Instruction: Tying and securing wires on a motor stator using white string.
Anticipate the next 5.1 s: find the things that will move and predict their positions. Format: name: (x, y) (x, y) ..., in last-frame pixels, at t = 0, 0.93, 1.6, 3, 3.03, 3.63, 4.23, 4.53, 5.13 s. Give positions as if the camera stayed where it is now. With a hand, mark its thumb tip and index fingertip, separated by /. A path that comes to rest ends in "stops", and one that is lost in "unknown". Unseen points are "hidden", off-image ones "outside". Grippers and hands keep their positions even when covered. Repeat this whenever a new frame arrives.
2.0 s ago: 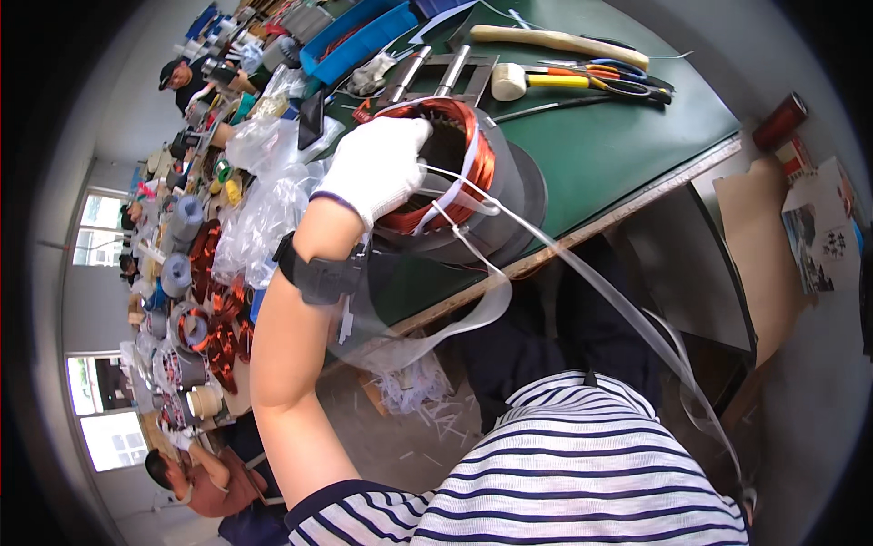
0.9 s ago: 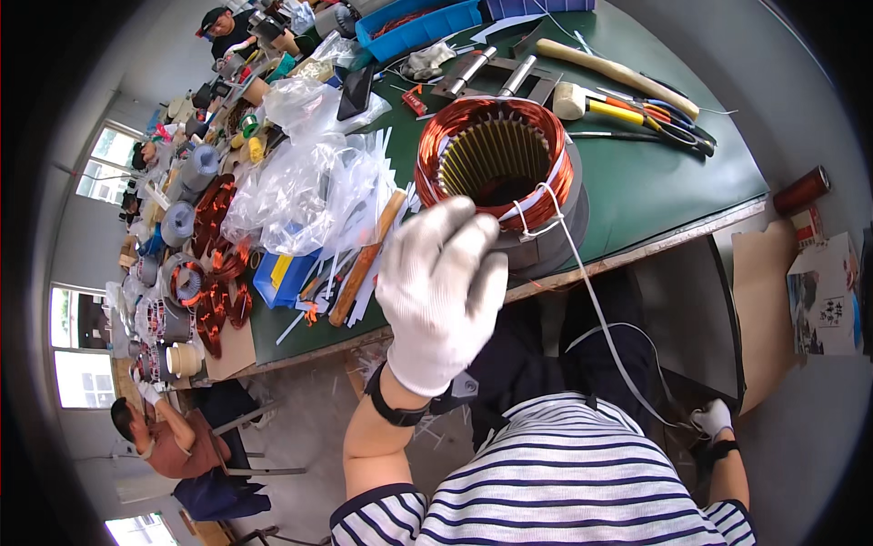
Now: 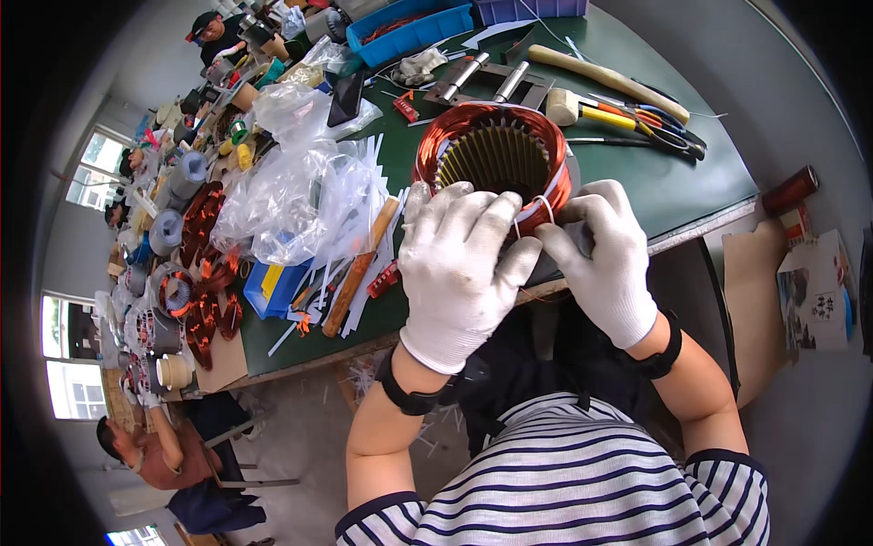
white binding string: (548, 213) (560, 237) (547, 290) (534, 250) (534, 251) (547, 261) (559, 184) (584, 218) (593, 260)
left hand: (523, 241)/(517, 199) (535, 249)/(540, 206) (523, 235)/(502, 214) (521, 242)/(522, 197) (516, 240)/(520, 195) (511, 214)/(542, 151) (490, 227)/(515, 148) (476, 231)/(503, 147) (479, 231)/(516, 167)
right hand: (547, 229)/(565, 217) (603, 286)/(584, 298) (597, 329)/(588, 335) (612, 223)/(618, 199) (603, 223)/(607, 198) (539, 185)/(515, 136) (582, 233)/(575, 202) (623, 280)/(616, 241) (725, 406)/(725, 405)

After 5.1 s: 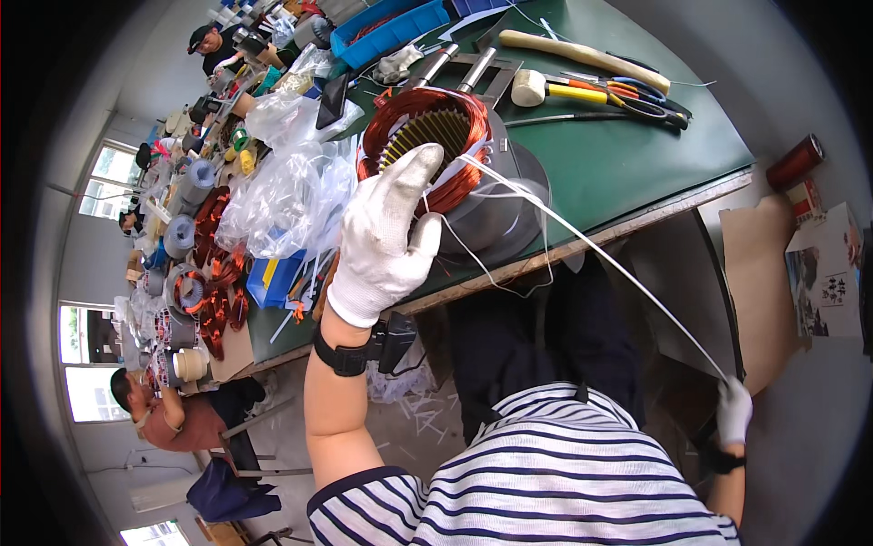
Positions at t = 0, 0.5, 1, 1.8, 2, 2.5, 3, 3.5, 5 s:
white binding string: (587, 242) (522, 242) (614, 229) (471, 213) (463, 221) (492, 210) (488, 200) (500, 208) (455, 216)
left hand: (421, 215)/(439, 152) (426, 216)/(448, 154) (425, 219)/(446, 155) (433, 221)/(450, 172) (431, 226)/(450, 179) (421, 224)/(446, 176) (425, 221)/(449, 172) (425, 217)/(444, 169) (449, 218)/(452, 177)
right hand: (728, 396)/(729, 395) (685, 335)/(684, 322) (734, 339)/(731, 341) (476, 180)/(467, 166) (473, 196)/(466, 183) (493, 168)/(492, 154) (487, 169)/(481, 155) (510, 248)/(511, 251) (458, 286)/(466, 287)

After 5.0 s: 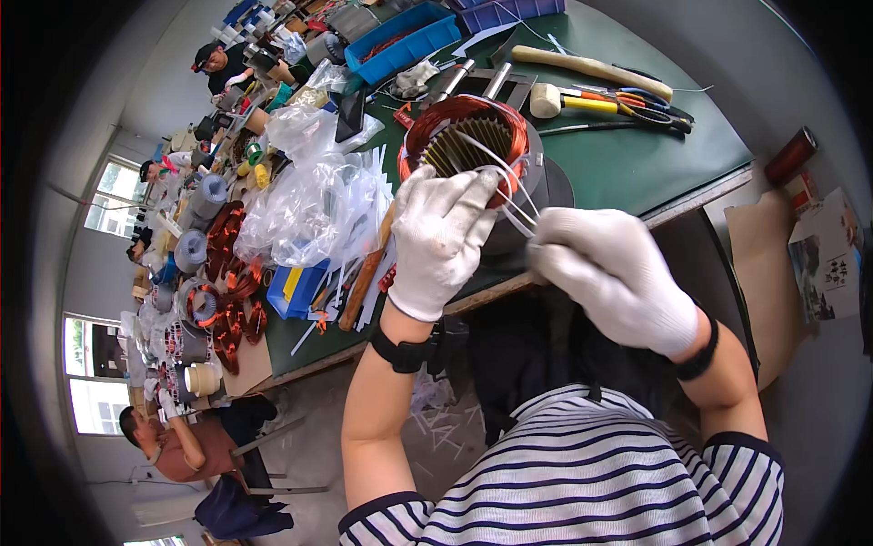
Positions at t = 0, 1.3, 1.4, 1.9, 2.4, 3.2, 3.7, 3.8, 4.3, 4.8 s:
motor stator with copper windings: (469, 164) (476, 155) (474, 154) (473, 151) (470, 152) (468, 145) (460, 150) (465, 147) (473, 151) (475, 149)
white binding string: (516, 205) (526, 242) (532, 243) (538, 243) (515, 211) (511, 209) (524, 164) (545, 169) (617, 225) (576, 278)
left hand: (490, 217)/(496, 176) (511, 202)/(486, 175) (510, 203)/(485, 176) (511, 204)/(485, 175) (502, 205)/(484, 181) (498, 207)/(503, 141) (492, 196)/(483, 120) (496, 208)/(489, 121) (491, 205)/(479, 126) (488, 211)/(496, 154)
right hand: (521, 270)/(525, 273) (565, 253)/(556, 251) (570, 267)/(562, 274) (576, 249)/(568, 242) (551, 195)/(551, 235) (519, 212)/(507, 178) (570, 190)/(542, 170) (572, 212)/(555, 203) (761, 348)/(755, 343) (744, 340)/(743, 334)

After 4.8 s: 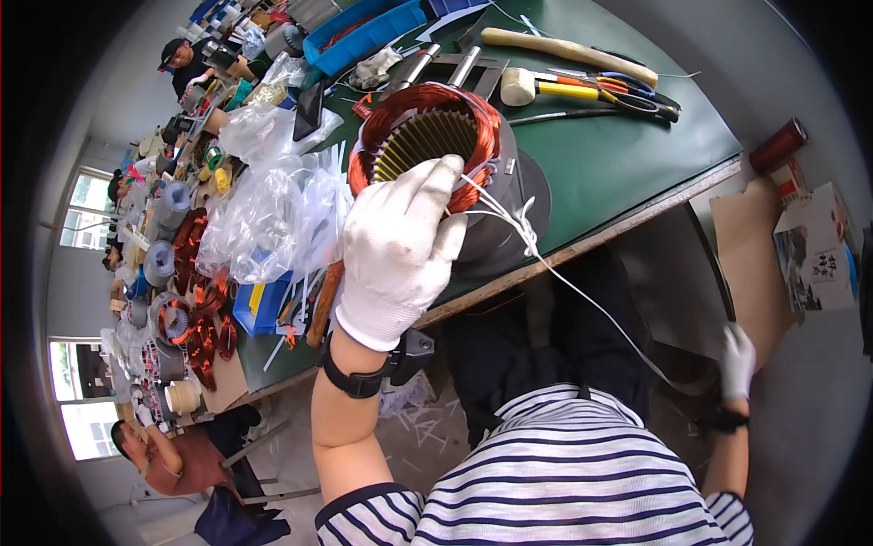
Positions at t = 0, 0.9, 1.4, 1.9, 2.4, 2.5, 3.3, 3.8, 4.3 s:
white binding string: (552, 270) (475, 175) (466, 211) (516, 224) (526, 263) (503, 242) (500, 209) (450, 186) (498, 199)
left hand: (450, 221)/(456, 159) (448, 218)/(449, 165) (459, 228)/(460, 172) (476, 216)/(457, 183) (468, 208)/(449, 167) (470, 211)/(448, 165) (465, 214)/(450, 175) (459, 210)/(444, 101) (463, 211)/(435, 117)
right hand: (729, 331)/(728, 324) (486, 182)/(493, 162) (480, 294)/(477, 280) (569, 218)/(545, 223) (608, 263)/(601, 248) (531, 245)/(521, 249) (559, 180)/(561, 159) (478, 184)/(459, 135) (518, 201)/(511, 185)

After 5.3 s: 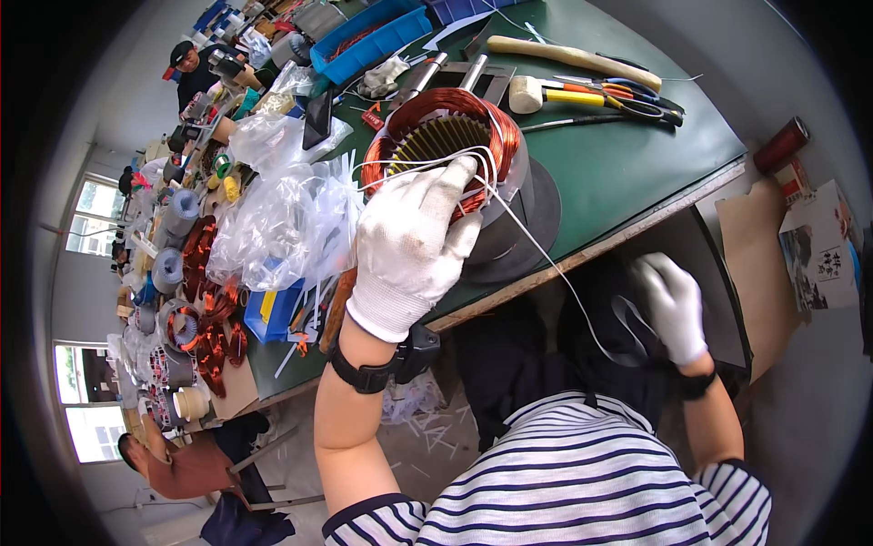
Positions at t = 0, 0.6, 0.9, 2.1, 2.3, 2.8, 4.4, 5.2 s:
white binding string: (535, 243) (559, 241) (497, 206) (548, 270) (559, 272) (560, 277) (477, 197) (505, 217)
left hand: (468, 214)/(476, 156) (469, 213)/(460, 157) (467, 221)/(469, 168) (481, 206)/(460, 189) (490, 196)/(468, 179) (487, 203)/(468, 179) (464, 213)/(487, 113) (480, 206)/(420, 104)
right hand: (656, 281)/(652, 271) (667, 278)/(673, 264) (507, 232)/(507, 233) (662, 276)/(662, 281) (659, 285)/(656, 282) (659, 308)/(656, 302) (480, 218)/(481, 173) (629, 104)/(612, 81)

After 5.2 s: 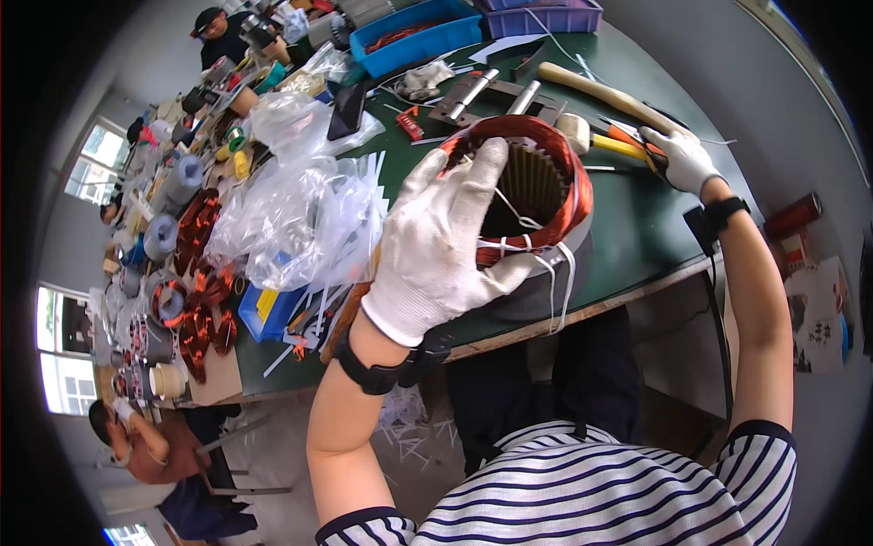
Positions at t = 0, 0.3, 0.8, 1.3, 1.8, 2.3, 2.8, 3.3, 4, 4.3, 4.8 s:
white binding string: (552, 266) (552, 266) (552, 266) (552, 266) (488, 243) (562, 201) (584, 289) (552, 266) (537, 247) (531, 262) (526, 292)
scissors with blue and yellow handles: (657, 153) (691, 180) (607, 242) (651, 200) (670, 207) stops
left hand: (528, 253)/(496, 137) (537, 260)/(451, 152) (535, 257)/(386, 185) (535, 260)/(387, 183) (516, 246)/(470, 201) (510, 246)/(494, 170) (502, 246)/(507, 183) (508, 250)/(515, 193) (498, 254)/(523, 213) (506, 265)/(533, 221) (548, 255)/(533, 237)
right hand: (657, 157)/(645, 131) (665, 190)/(682, 163) (636, 241)/(606, 195) (648, 220)/(649, 178) (502, 204)/(453, 161) (644, 267)/(638, 247) (728, 455)/(732, 451) (612, 317)/(597, 309) (566, 294)/(557, 292) (586, 318)/(577, 303) (599, 304)/(581, 306)

